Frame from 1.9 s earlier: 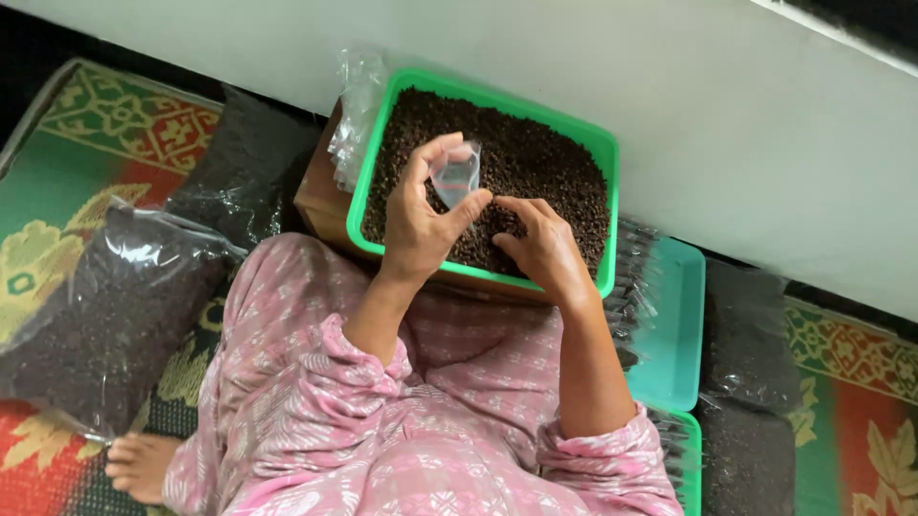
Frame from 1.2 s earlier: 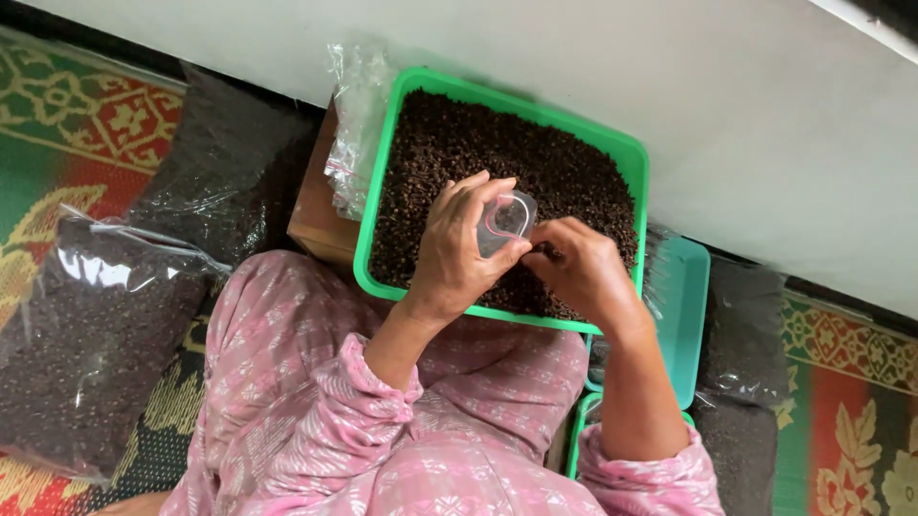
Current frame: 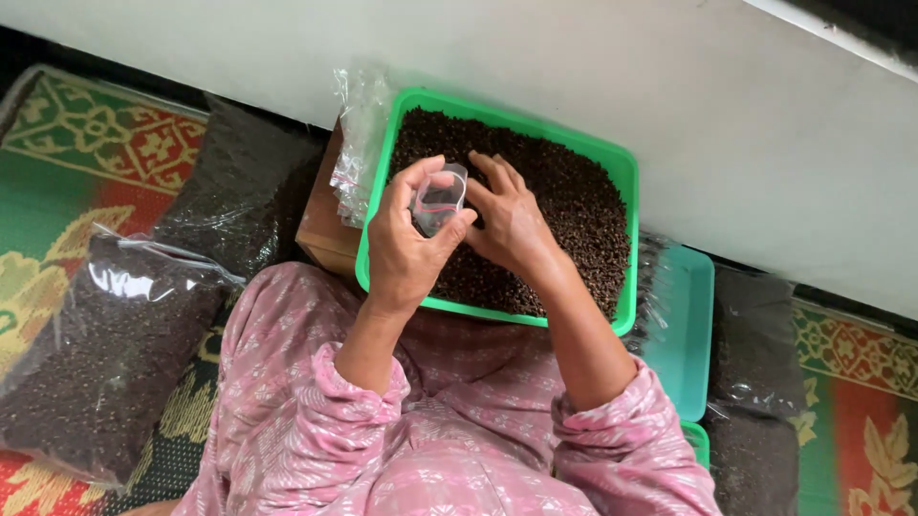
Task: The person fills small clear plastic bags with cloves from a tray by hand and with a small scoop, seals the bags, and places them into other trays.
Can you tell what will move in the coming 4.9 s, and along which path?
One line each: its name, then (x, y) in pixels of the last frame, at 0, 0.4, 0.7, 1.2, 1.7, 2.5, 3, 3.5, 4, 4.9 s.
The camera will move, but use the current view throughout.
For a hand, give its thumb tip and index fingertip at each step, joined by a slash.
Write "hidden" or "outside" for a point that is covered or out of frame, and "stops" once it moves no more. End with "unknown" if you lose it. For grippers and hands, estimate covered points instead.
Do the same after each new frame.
small clear zip bag: (438, 199) (477, 210) (489, 216) (496, 213) (500, 216) (484, 217) (500, 214) (494, 201) (471, 184) (502, 210)
left hand: (478, 215)/(440, 161) (508, 223)/(481, 175) (521, 231)/(496, 180) (521, 228)/(500, 176) (525, 221)/(511, 181) (511, 235)/(490, 183) (522, 231)/(503, 184) (516, 211)/(499, 177) (499, 190)/(484, 165) (532, 219)/(515, 187)
right hand: (454, 220)/(453, 183) (511, 256)/(507, 229) (529, 288)/(544, 219) (528, 241)/(519, 218) (515, 207)/(507, 179) (507, 268)/(523, 208) (538, 220)/(531, 198) (552, 207)/(544, 197) (448, 306)/(448, 297) (563, 278)/(571, 221)

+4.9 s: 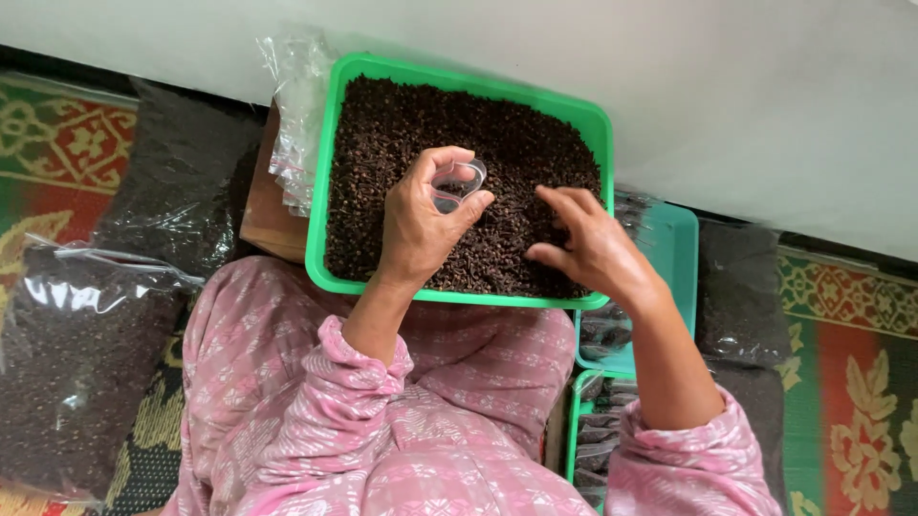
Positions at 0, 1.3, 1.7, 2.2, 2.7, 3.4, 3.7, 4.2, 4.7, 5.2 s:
small clear zip bag: (456, 186) (472, 187) (459, 190) (476, 188) (473, 187) (478, 186) (476, 193) (477, 186) (529, 199) (564, 230)
left hand: (490, 193)/(469, 158) (513, 206)/(472, 149) (490, 212)/(460, 150) (503, 214)/(474, 155) (498, 214)/(468, 154) (501, 211)/(477, 154) (501, 212)/(476, 160) (502, 221)/(473, 153) (547, 237)/(537, 200) (558, 233)/(566, 215)
right hand: (533, 253)/(537, 190) (524, 149)/(508, 124) (469, 227)/(467, 178) (526, 189)/(510, 166) (507, 172)/(489, 140) (521, 212)/(512, 194) (484, 190)/(473, 163) (503, 201)/(500, 190) (561, 192)/(568, 181) (601, 217)/(614, 205)

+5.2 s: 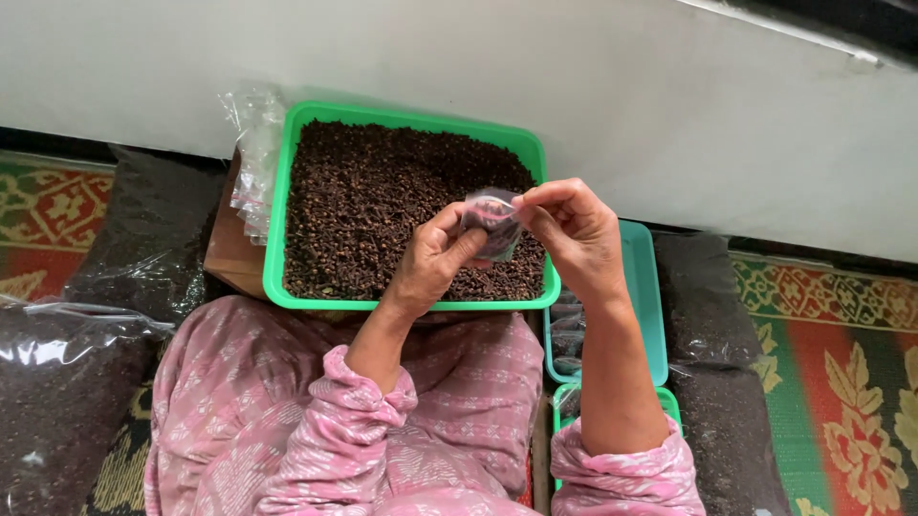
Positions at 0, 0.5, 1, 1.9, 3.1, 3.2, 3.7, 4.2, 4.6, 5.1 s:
small clear zip bag: (491, 225) (476, 241) (473, 248) (631, 328) (599, 361) (598, 358) (591, 352) (568, 353) (568, 353) hidden
left hand: (486, 228)/(493, 214) (503, 261)/(492, 223) (470, 228)/(479, 226) (461, 271)/(479, 265) (453, 270)/(470, 266) (453, 269)/(470, 265) (454, 270)/(469, 264) (421, 274)/(448, 267) (203, 229)/(215, 219) (243, 210)/(230, 204)
right hand: (520, 209)/(528, 197) (508, 231)/(514, 195) (485, 244)/(487, 223) (643, 328)/(641, 327) (591, 374)/(609, 340) (592, 369)/(609, 339) (586, 369)/(606, 334) (610, 350)/(627, 324) (583, 320)/(588, 301) (572, 316)/(575, 299)

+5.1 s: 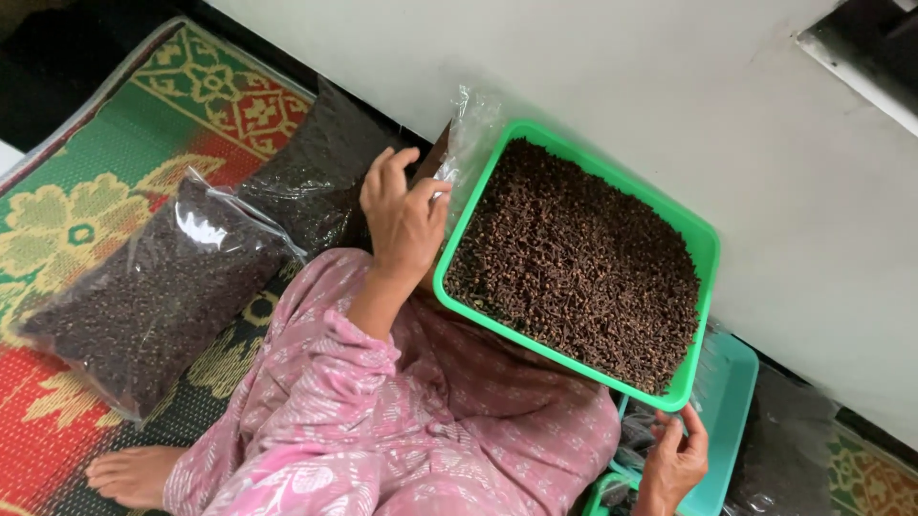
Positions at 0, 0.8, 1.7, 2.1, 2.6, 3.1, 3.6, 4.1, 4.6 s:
small clear zip bag: hidden (459, 162) (617, 251) (622, 283) (601, 304) (594, 302) (621, 301) (631, 317) (627, 321)
left hand: (449, 197)/(443, 188) (464, 185)/(456, 190) (586, 259)/(584, 264) (621, 311)/(617, 306) (622, 307)/(594, 319) (615, 303)/(593, 319) (636, 318)/(653, 306) (619, 316)/(613, 311) (599, 296)/(603, 293)
right hand: (680, 421)/(688, 405) (669, 423)/(674, 408) (669, 343)/(666, 296) (630, 322)/(621, 319) (633, 344)/(651, 335) (606, 338)/(619, 320) (644, 348)/(637, 321) (631, 335)/(632, 315) (631, 343)/(647, 310)

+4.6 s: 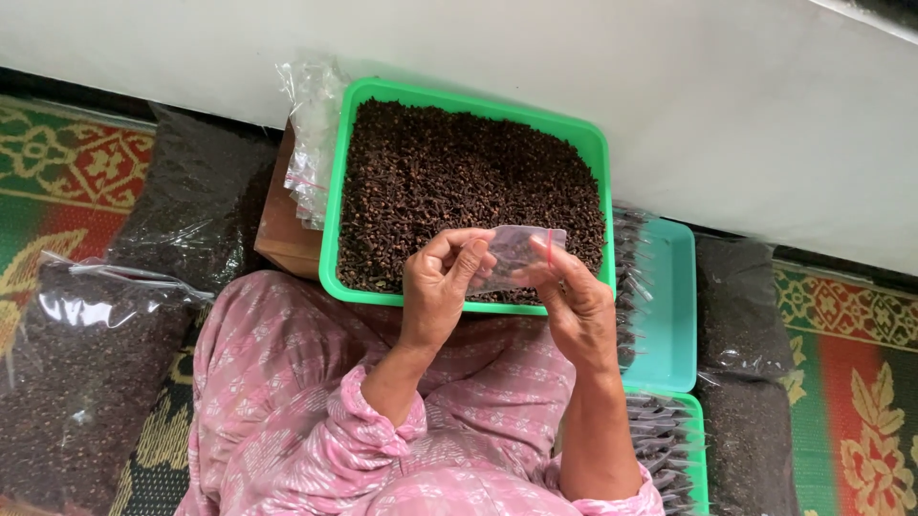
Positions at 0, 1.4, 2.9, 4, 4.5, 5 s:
small clear zip bag: (519, 257) (518, 248) (482, 254) (466, 206) (494, 195) (459, 173)
left hand: (484, 242)/(490, 237) (533, 293)/(496, 184) (512, 254)/(486, 242) (502, 217)/(469, 186) (505, 204)/(486, 178) (496, 188)/(469, 161)
right hand: (531, 276)/(533, 239) (526, 264)/(528, 253) (526, 260)/(496, 244) (487, 243)/(486, 220) (500, 203)/(492, 177) (521, 167)/(511, 149)

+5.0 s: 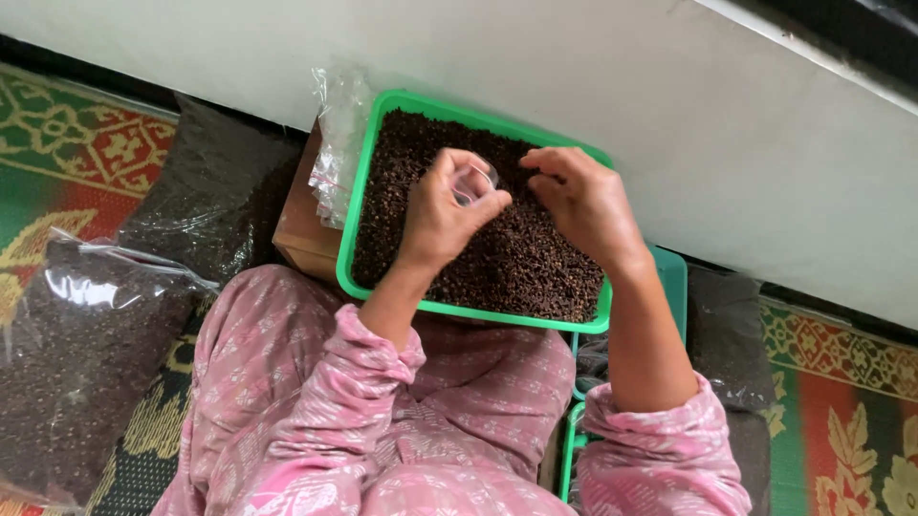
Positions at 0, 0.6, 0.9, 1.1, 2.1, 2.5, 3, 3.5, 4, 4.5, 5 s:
small clear zip bag: (473, 182) (486, 187) (498, 205) (493, 211) (494, 211) (493, 211) (501, 211) (504, 209) (488, 209) (503, 216) (505, 217)
left hand: (508, 198)/(484, 171) (525, 200)/(497, 172) (533, 225)/(507, 187) (525, 236)/(501, 187) (513, 234)/(505, 190) (511, 234)/(498, 191) (529, 234)/(504, 202) (522, 244)/(505, 196) (509, 229)/(493, 193) (517, 246)/(505, 205) (516, 239)/(502, 207)
right hand: (531, 181)/(524, 163) (471, 251)/(479, 226) (508, 272)/(505, 243) (531, 252)/(523, 236) (557, 232)/(549, 190) (508, 288)/(520, 230) (537, 228)/(537, 206) (543, 204)/(530, 174) (492, 244)/(493, 218) (538, 249)/(536, 231) (506, 223)/(499, 193)

